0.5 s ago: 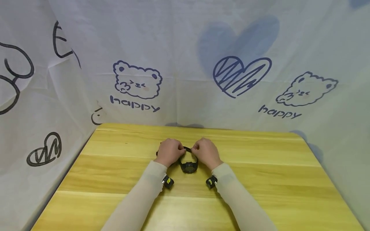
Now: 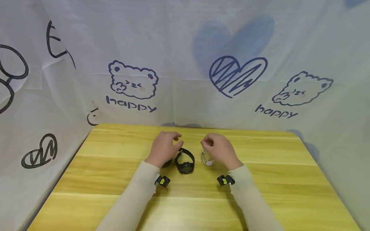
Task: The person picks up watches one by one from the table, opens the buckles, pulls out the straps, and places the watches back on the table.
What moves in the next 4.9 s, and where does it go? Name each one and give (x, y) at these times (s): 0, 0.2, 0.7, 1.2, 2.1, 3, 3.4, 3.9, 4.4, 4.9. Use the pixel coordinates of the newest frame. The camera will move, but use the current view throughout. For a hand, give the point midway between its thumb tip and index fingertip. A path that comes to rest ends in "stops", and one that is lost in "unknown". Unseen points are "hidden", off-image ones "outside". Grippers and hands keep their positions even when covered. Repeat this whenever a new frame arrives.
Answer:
white-strapped watch: (207, 158) (207, 158) (207, 158) (208, 158) (199, 145) (185, 150) (186, 151) (186, 153) stops
left hand: (182, 138) (180, 134) (183, 144) (193, 160) (187, 147) (183, 144) (186, 148) stops
right hand: (199, 142) (206, 145) (209, 154) (210, 159) (200, 153) (187, 159) (187, 145) (189, 151) stops

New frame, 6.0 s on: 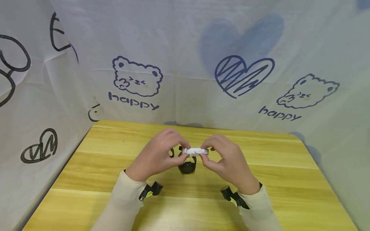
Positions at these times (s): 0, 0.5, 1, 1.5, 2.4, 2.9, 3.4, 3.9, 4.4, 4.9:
white-strapped watch: (195, 152) (193, 150) (194, 156) (195, 158) (194, 161) (194, 159) stops
left hand: (187, 150) (184, 147) (194, 153) (194, 155) (192, 157) (192, 154) stops
right hand: (200, 150) (200, 150) (198, 154) (197, 156) (197, 158) (197, 155) (196, 153) stops

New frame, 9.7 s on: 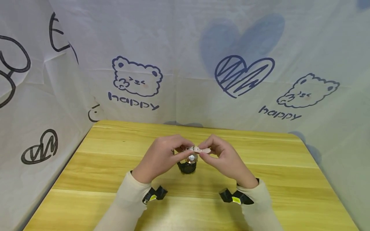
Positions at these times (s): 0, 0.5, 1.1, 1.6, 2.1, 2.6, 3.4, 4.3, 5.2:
right hand: (198, 150) (196, 149) (196, 151) (194, 151) (193, 147) (193, 149) (190, 152) (195, 149) (196, 147)

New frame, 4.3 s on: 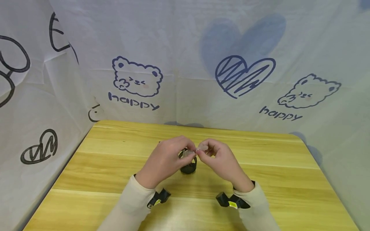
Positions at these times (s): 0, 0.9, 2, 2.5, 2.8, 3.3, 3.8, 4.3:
left hand: (193, 150) (193, 149) (194, 150) (193, 144) (194, 145) (196, 148) (193, 146) (191, 143)

